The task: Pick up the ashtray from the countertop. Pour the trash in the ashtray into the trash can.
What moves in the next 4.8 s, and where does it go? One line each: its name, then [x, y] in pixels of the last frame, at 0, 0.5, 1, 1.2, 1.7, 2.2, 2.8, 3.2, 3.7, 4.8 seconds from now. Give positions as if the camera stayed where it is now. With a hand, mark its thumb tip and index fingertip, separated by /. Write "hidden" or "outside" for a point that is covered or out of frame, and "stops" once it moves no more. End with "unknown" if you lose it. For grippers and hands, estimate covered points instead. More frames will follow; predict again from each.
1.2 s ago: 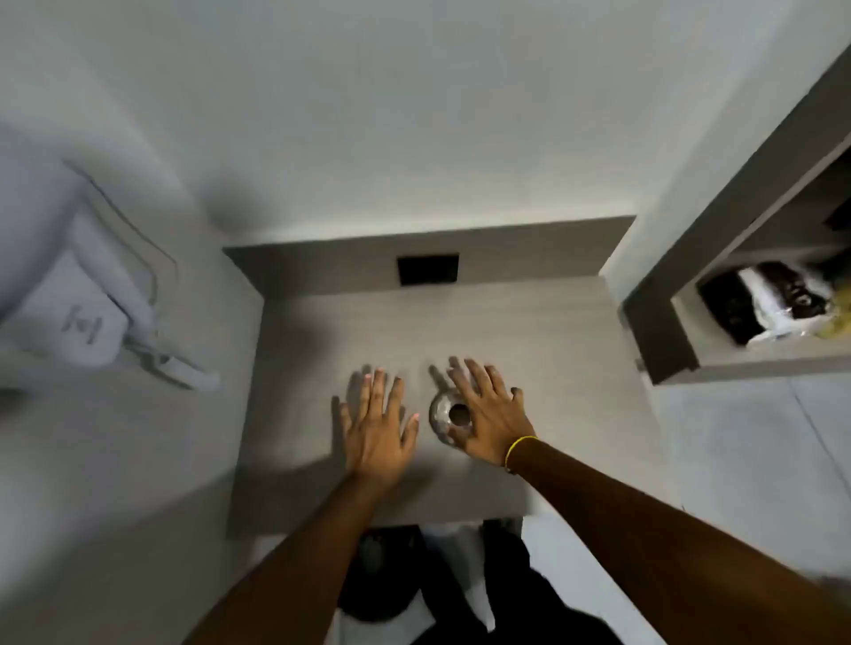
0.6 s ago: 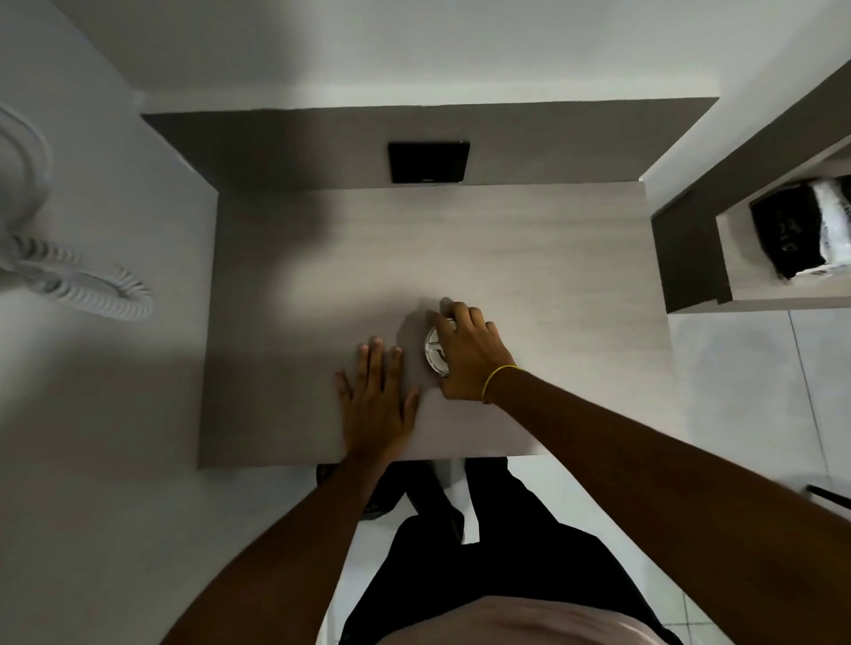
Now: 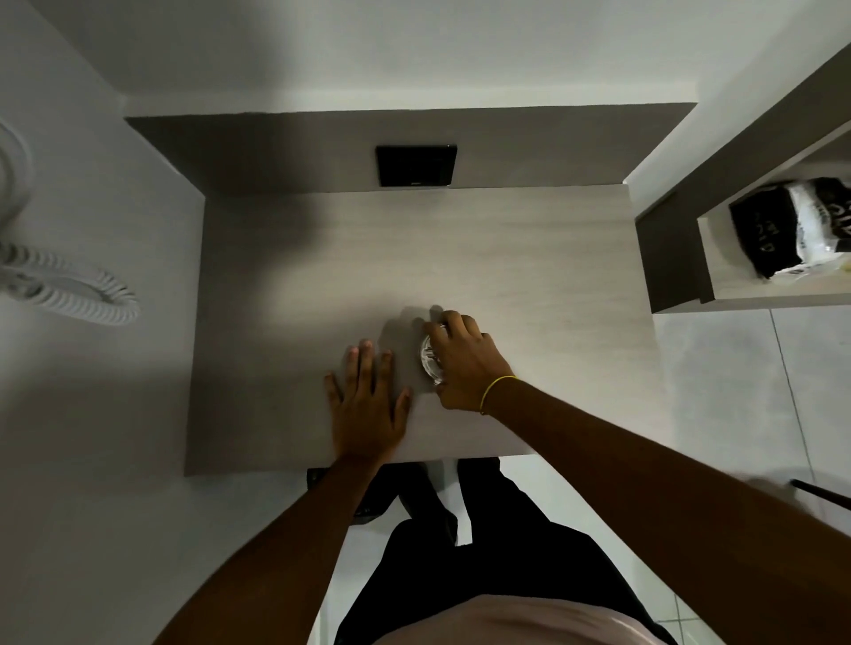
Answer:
round metal ashtray lid with center hole: [440, 355] [515, 333] [532, 341] [533, 343] [547, 338] stops
round metal ashtray bowl: hidden [449, 355] [449, 355] [449, 355] [449, 358] [435, 374] [332, 549] hidden hidden [331, 494]
left hand: [405, 388]/[382, 350] [403, 390]/[382, 354] [403, 390]/[380, 353] [403, 390]/[380, 353] [403, 389]/[380, 353] [402, 406]/[375, 371] [369, 622]/[334, 592] [385, 610]/[356, 588] [383, 593]/[353, 571] [389, 589]/[358, 567]
right hand: [441, 400]/[431, 329] [500, 363]/[517, 299] [516, 352]/[540, 313] [516, 354]/[540, 315] [470, 338]/[470, 330] [457, 358]/[451, 351] [346, 536]/[324, 512] [353, 490]/[297, 513] [351, 486]/[320, 495] [352, 485]/[321, 491]

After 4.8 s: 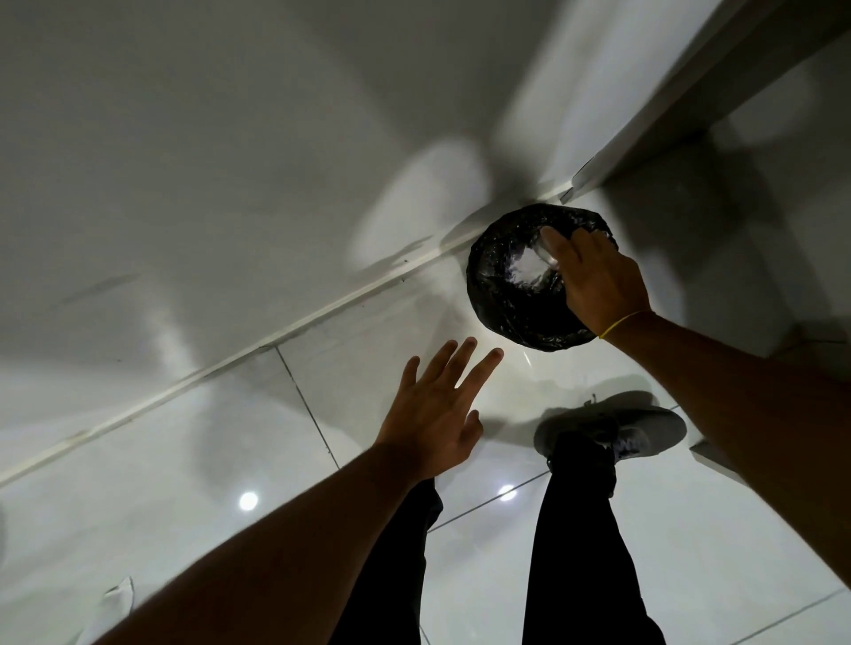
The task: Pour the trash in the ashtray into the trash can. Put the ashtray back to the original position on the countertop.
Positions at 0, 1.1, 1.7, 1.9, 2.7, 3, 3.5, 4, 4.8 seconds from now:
round metal ashtray bowl: [547, 249] [548, 240] [564, 250] [595, 255] hidden outside outside outside outside
left hand: [475, 413]/[490, 345] [474, 404]/[490, 335] [459, 393]/[522, 337] [453, 364]/[544, 297] unknown
right hand: [577, 276]/[553, 229] [581, 260]/[567, 226] [577, 271]/[568, 217] [612, 282]/[630, 245] unknown

